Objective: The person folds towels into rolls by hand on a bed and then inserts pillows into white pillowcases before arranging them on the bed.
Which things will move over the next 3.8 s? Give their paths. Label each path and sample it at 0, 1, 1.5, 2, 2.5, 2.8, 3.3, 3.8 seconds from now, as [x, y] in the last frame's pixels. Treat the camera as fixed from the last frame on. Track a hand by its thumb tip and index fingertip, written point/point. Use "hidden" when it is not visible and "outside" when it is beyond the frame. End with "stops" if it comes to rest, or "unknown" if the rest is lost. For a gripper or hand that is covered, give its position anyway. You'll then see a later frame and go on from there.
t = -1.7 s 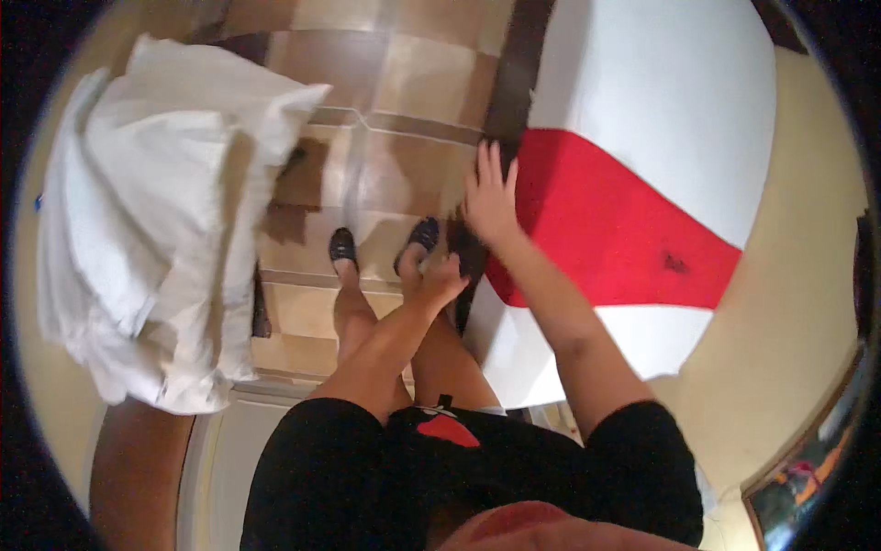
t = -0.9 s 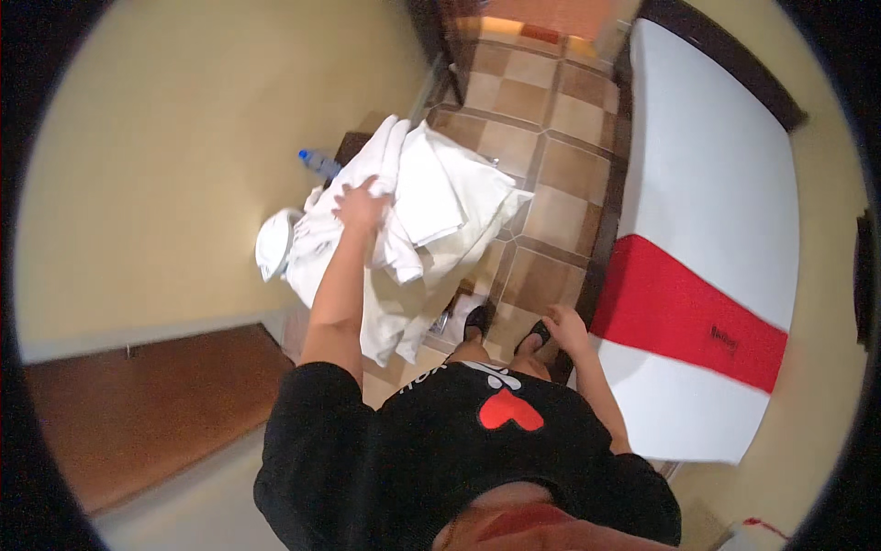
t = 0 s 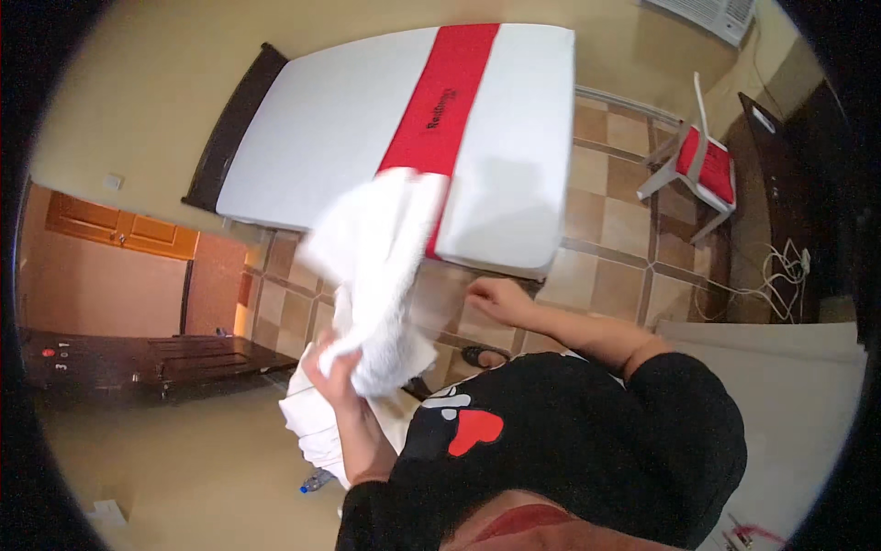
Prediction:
white bath towel: [374, 269] [487, 182] [479, 173] [471, 192] [538, 71] [507, 59] [499, 20] [518, 37]
white bath towel: [392, 296] [544, 139] [524, 111] [503, 87] stops
left hand: [352, 356]/[347, 344] [541, 228]/[536, 231] [514, 160]/[507, 167] [512, 203]/[508, 204] [564, 71]/[559, 70] [470, 88]/[475, 89] [511, 27]/[491, 28] [497, 47]/[488, 50]
right hand: [474, 296]/[470, 283] [631, 231]/[629, 227] [598, 122]/[596, 119] [548, 94]/[540, 96] [523, 95]/[523, 109] [493, 39]/[482, 62] [511, 10]/[496, 27] [507, 29]/[502, 43]

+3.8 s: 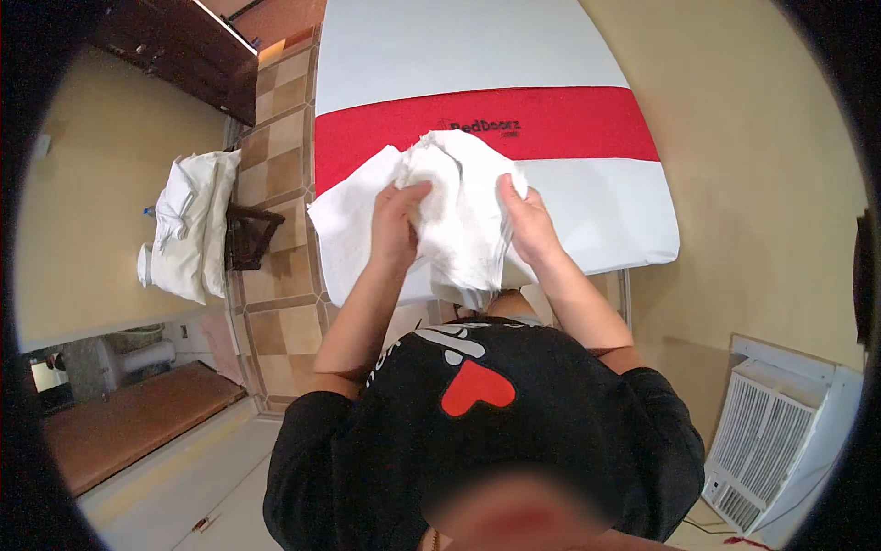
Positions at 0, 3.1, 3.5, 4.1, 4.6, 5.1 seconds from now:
white bath towel: [461, 207] [550, 104] [519, 122] [453, 224] [477, 195] [555, 71]
left hand: [426, 184]/[430, 170] [334, 119]/[340, 117] [208, 76]/[212, 57] [190, 251]/[193, 228] [206, 119]/[211, 105] outside

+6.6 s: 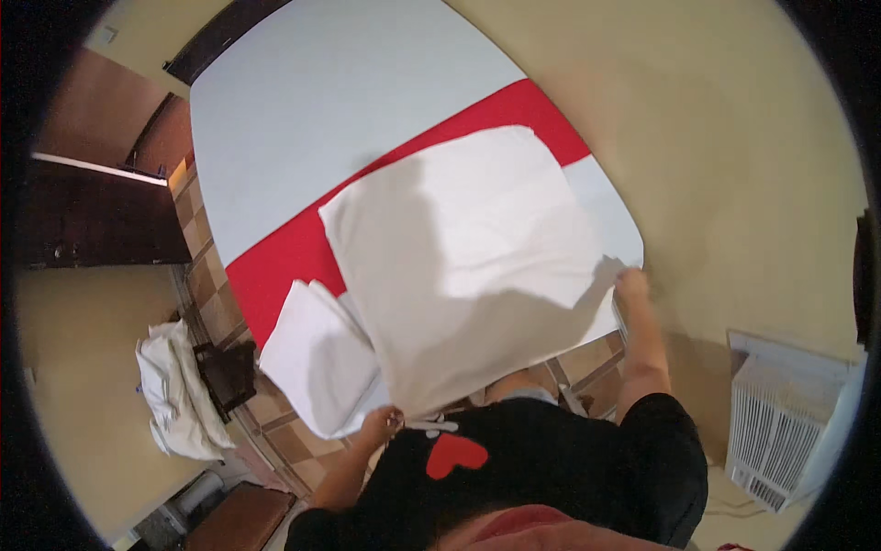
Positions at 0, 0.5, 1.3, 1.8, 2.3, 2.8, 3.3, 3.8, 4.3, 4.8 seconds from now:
white bath towel: [468, 262] [447, 240] [454, 236] [451, 259] [456, 243] [446, 271] [464, 267] [485, 270] [474, 151] [443, 273]
left hand: [398, 419]/[399, 415] [407, 426]/[410, 418] [408, 420]/[409, 411] [413, 414]/[413, 406] [409, 410]/[412, 393] [432, 400]/[437, 389] [459, 215]/[458, 204] [446, 215]/[452, 206] [336, 144]/[340, 122] [406, 370]/[397, 356]
right hand: [616, 279]/[623, 276] [517, 134]/[522, 133] [526, 131]/[528, 129] [535, 105]/[537, 106] [524, 136]/[529, 136] [449, 313]/[439, 301] [435, 367]/[438, 358] [517, 357]/[521, 320] [631, 93]/[614, 98] [515, 337]/[521, 326]

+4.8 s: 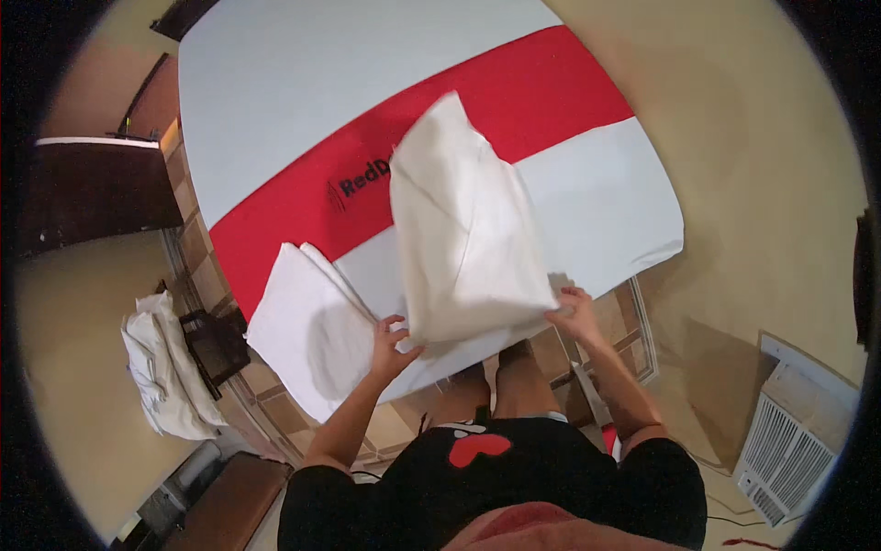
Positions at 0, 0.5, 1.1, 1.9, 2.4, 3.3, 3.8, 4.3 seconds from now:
white bath towel: [468, 234] [468, 257] [469, 257] [466, 253] [470, 250] [463, 252] [462, 250] [464, 268]
left hand: [419, 347]/[409, 330] [426, 363]/[414, 359] [423, 175]/[418, 166] [315, 264]/[308, 263] [427, 172]/[425, 168] [467, 387]/[482, 362] [450, 324]/[449, 295] [465, 307]/[469, 277]
right hand: [548, 314]/[555, 302] [545, 335]/[555, 320] [520, 338]/[505, 315] [519, 338]/[505, 316] [521, 338]/[507, 316] [497, 297]/[503, 284] [504, 312]/[499, 288] [487, 278]/[488, 267]

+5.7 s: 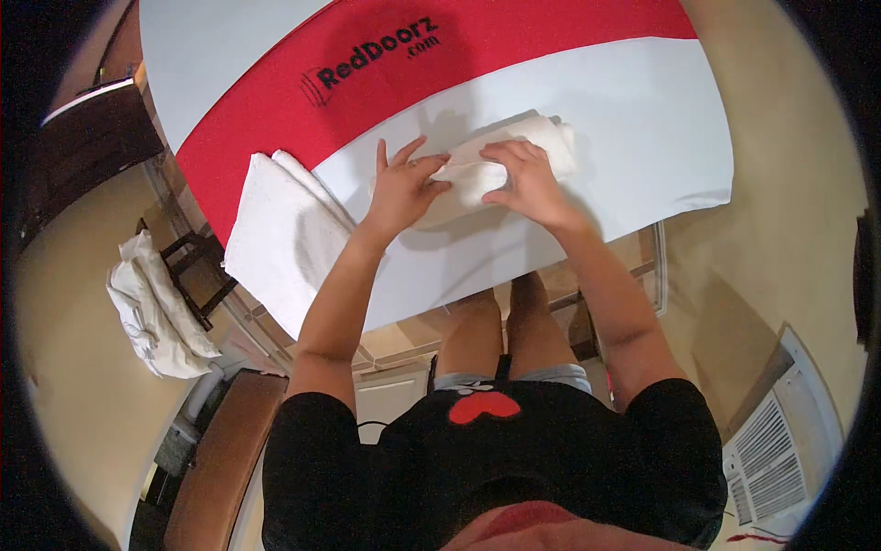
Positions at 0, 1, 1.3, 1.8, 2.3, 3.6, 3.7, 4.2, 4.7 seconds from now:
white bath towel: [475, 172] [476, 171] [471, 164] [477, 162] [384, 32] [366, 66] stops
white bath towel: [282, 237] [282, 237] [282, 237] [282, 237] [282, 237] [381, 265] [386, 260] [386, 260] [381, 271]
left hand: [444, 186]/[443, 164] [460, 242]/[453, 211] [462, 225]/[439, 210] [459, 212]/[439, 140] [381, 40]/[350, 20] [426, 307]/[415, 274] [360, 245]/[352, 232] [297, 254]/[294, 248] [342, 283]/[343, 275]
right hand: [489, 197]/[488, 157] [450, 127]/[472, 143] [468, 188]/[469, 159] [489, 203]/[488, 183] [492, 230]/[497, 208] [470, 256]/[467, 250] [468, 243]/[476, 229] [385, 296]/[386, 286] [413, 294]/[408, 285]

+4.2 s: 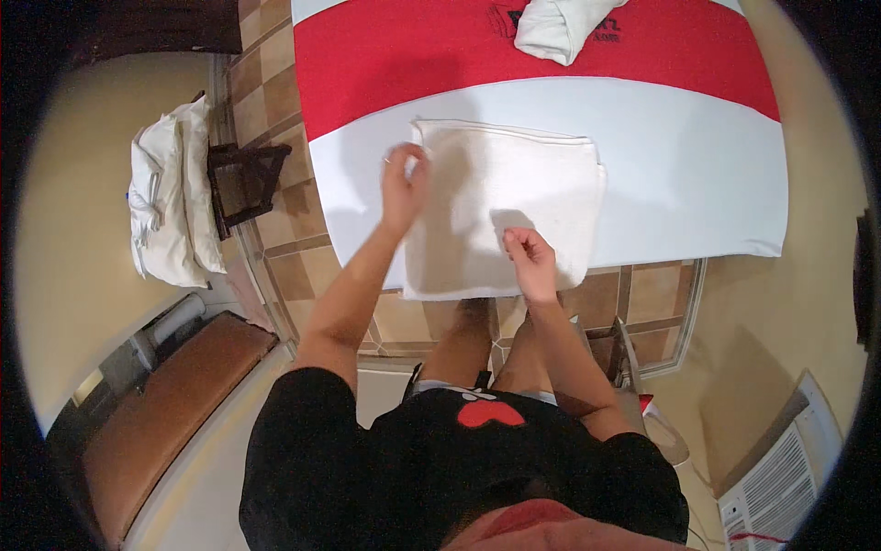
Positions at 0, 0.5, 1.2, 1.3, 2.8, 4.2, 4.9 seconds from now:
white bath towel: [502, 207] [501, 216] [498, 223] [497, 222] [497, 217] [165, 293] [386, 311]
left hand: [421, 161]/[420, 153] [492, 197]/[495, 189] [519, 172]/[510, 168] [520, 173]/[510, 170] [435, 211]/[420, 190] [54, 343]/[54, 316] [298, 413]/[309, 403]
right hand: [507, 239]/[506, 231] [551, 241]/[539, 233] [540, 322]/[538, 321] [544, 315]/[544, 314] [458, 198]/[449, 180] [700, 546]/[710, 531] [351, 481]/[343, 464]

